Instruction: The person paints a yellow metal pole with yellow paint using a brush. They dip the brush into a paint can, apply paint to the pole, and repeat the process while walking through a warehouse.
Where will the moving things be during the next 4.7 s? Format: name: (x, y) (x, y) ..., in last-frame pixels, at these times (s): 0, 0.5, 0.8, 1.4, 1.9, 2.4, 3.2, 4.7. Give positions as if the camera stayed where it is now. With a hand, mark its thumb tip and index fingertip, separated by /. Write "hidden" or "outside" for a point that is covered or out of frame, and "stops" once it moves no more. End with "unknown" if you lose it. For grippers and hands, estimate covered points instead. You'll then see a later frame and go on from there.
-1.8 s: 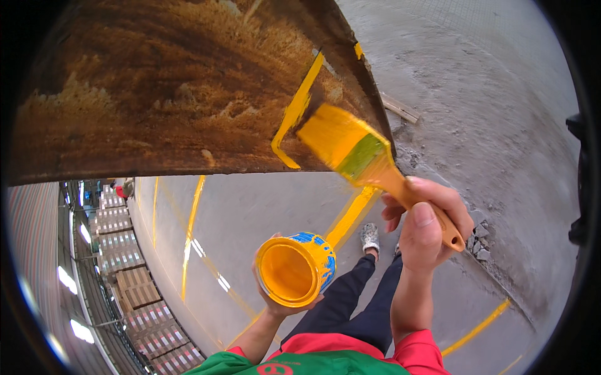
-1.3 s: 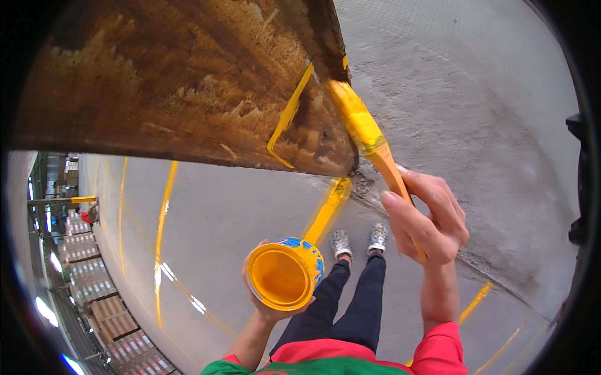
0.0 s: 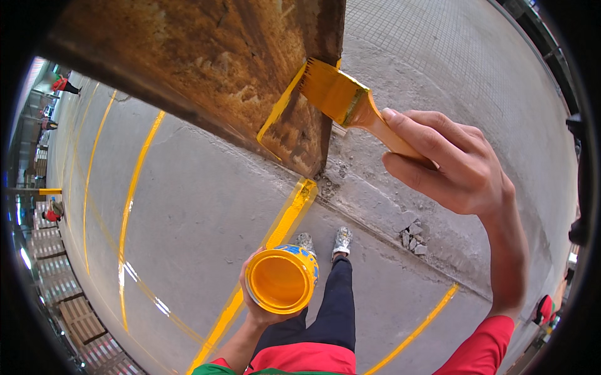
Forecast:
wooden-handled paintbrush: (364, 112) (369, 128) (396, 174) outside outside outside outside (433, 204)
can of yellow paint: (281, 278) (280, 278) (279, 277) (317, 319) (314, 371) (285, 355) (304, 366) (305, 264)
left hand: (310, 305)/(254, 258) (308, 306)/(253, 257) (309, 304)/(252, 256) (338, 334)/(279, 292) outside/(269, 354) (313, 366)/(262, 335) (325, 372)/(274, 356) (331, 290)/(270, 238)
right hand: (402, 163)/(399, 154) (400, 183)/(397, 173) (404, 241)/(402, 227) outside outside outside outside (445, 241)/(462, 228)

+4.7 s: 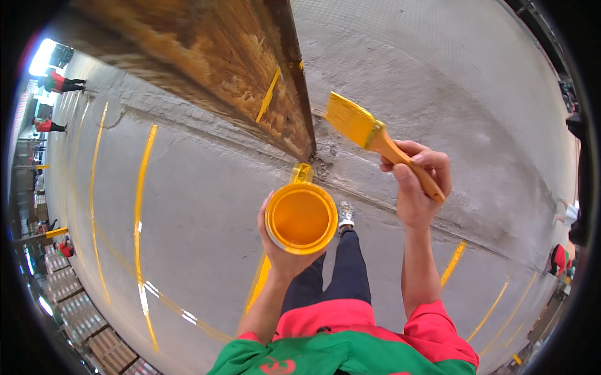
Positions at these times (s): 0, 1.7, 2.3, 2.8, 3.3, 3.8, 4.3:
wooden-handled paintbrush: (380, 141) (328, 111) (336, 114) (339, 113) (335, 115) (320, 112) (323, 120)
can of yellow paint: (301, 218) (292, 229) stops
left hand: (329, 240)/(269, 201) (320, 252)/(265, 213) stops
right hand: (399, 168)/(411, 155) (340, 134)/(344, 127) (341, 135)/(347, 130) (341, 135)/(348, 130) (335, 138)/(342, 132) (322, 142)/(326, 135) (322, 142)/(324, 135)

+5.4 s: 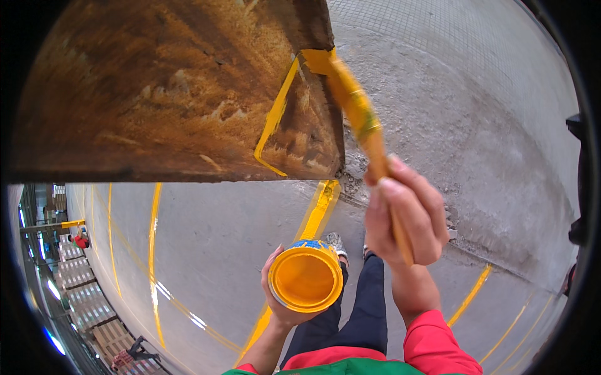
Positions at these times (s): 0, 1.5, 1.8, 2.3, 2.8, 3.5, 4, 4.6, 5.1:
wooden-handled paintbrush: (372, 142) (341, 131) (346, 132) (330, 135) (345, 134) (341, 134) (361, 131) (343, 171) (368, 159)
can of yellow paint: (305, 277) (304, 277) (304, 278) (304, 279) (304, 280) (305, 280) (306, 279) (308, 278) (331, 282)
left hand: (336, 301)/(271, 258) (337, 303)/(272, 258) (335, 303)/(271, 259) (336, 304)/(272, 261) (334, 303)/(272, 262) (336, 304)/(272, 261) (336, 304)/(274, 261) (341, 305)/(273, 259) (370, 298)/(290, 279)
right hand: (372, 178)/(386, 172) (343, 169)/(352, 165) (343, 169)/(353, 162) (337, 169)/(347, 162) (342, 168)/(351, 162) (344, 169)/(355, 163) (360, 164)/(367, 159) (362, 197)/(369, 186) (392, 180)/(393, 167)

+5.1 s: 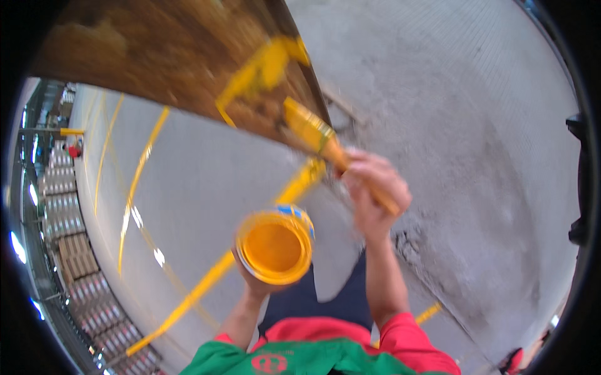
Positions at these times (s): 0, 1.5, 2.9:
wooden-handled paintbrush: (334, 152) (435, 132) (422, 112)
can of yellow paint: (275, 246) (397, 174) (376, 185)
left hand: (304, 275)/(242, 229) (422, 176)/(361, 183) (405, 188)/(338, 200)
right hand: (350, 177)/(352, 166) (434, 120)/(441, 114) (435, 96)/(431, 90)

